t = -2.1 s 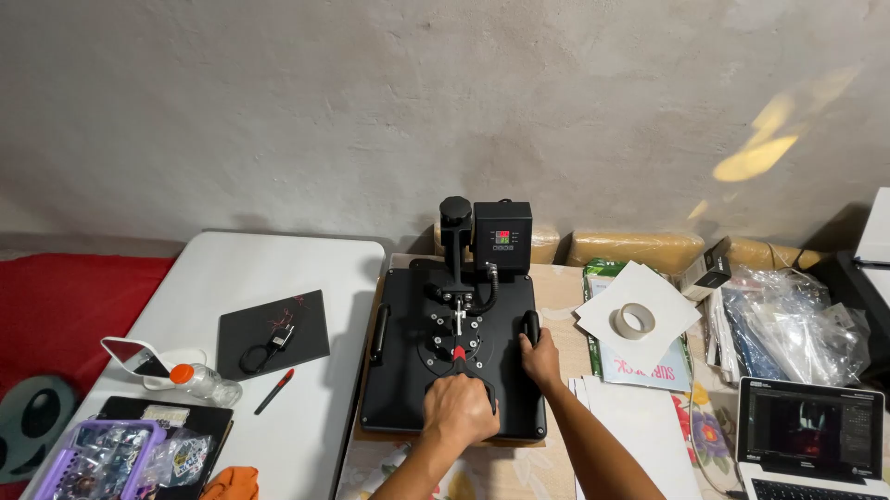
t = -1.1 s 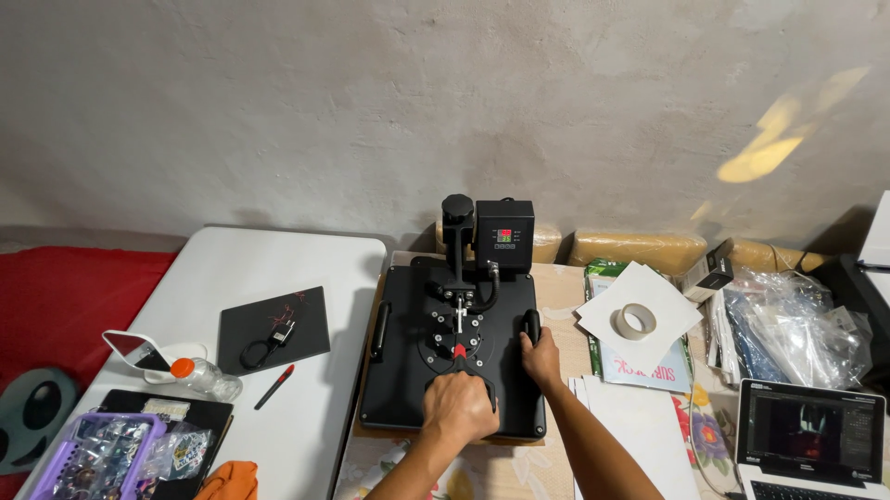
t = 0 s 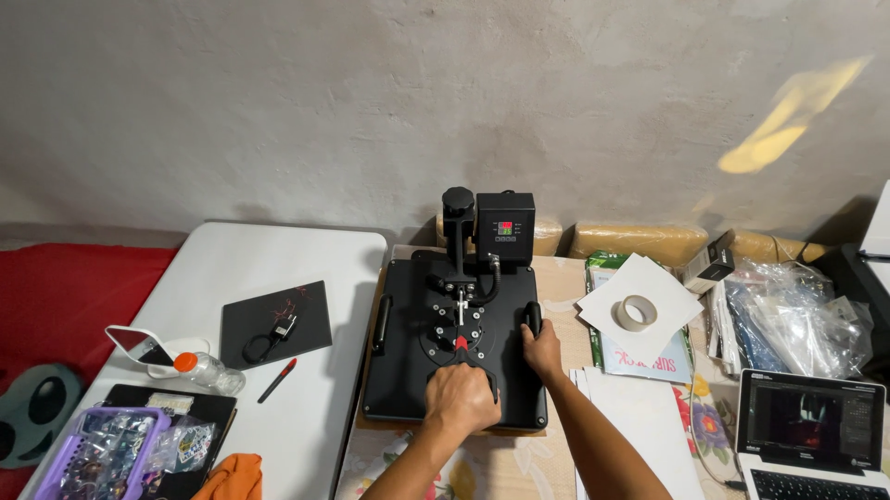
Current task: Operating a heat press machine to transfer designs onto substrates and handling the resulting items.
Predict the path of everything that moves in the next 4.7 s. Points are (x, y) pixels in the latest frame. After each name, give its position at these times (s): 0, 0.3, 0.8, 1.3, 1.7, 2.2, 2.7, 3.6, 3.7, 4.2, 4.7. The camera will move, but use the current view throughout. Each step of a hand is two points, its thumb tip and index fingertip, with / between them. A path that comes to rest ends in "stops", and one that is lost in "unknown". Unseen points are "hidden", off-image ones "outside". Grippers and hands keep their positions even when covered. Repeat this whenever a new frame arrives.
left hand: (495, 392)/(476, 397) (495, 391)/(476, 395) (495, 391)/(476, 396) (495, 392)/(475, 396) (495, 391)/(475, 396) (498, 391)/(477, 397) (504, 407)/(475, 407) (506, 401)/(471, 405) (514, 402)/(468, 410) (508, 390)/(470, 407) (508, 387)/(474, 405)

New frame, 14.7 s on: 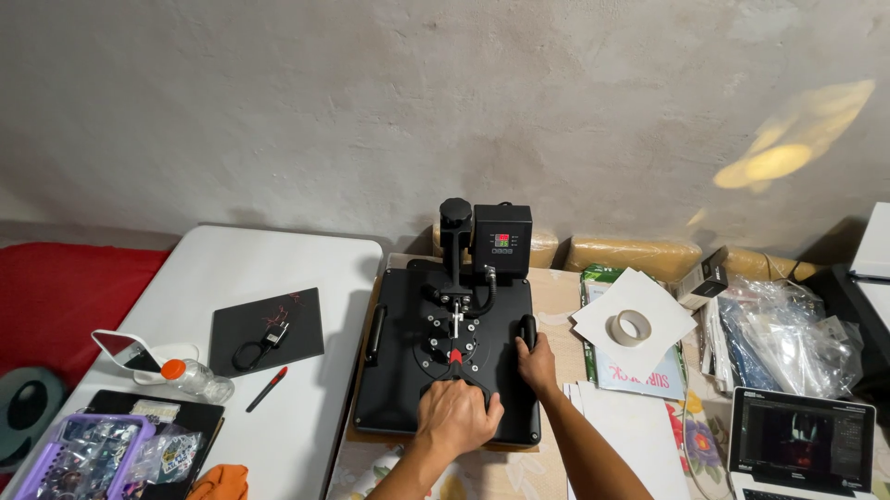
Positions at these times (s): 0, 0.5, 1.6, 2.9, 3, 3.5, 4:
left hand: (496, 394)/(471, 416) (493, 404)/(470, 415) (492, 399)/(469, 418) (492, 403)/(468, 416) (492, 407)/(468, 416) (489, 413)/(467, 419) (487, 412)/(470, 412)

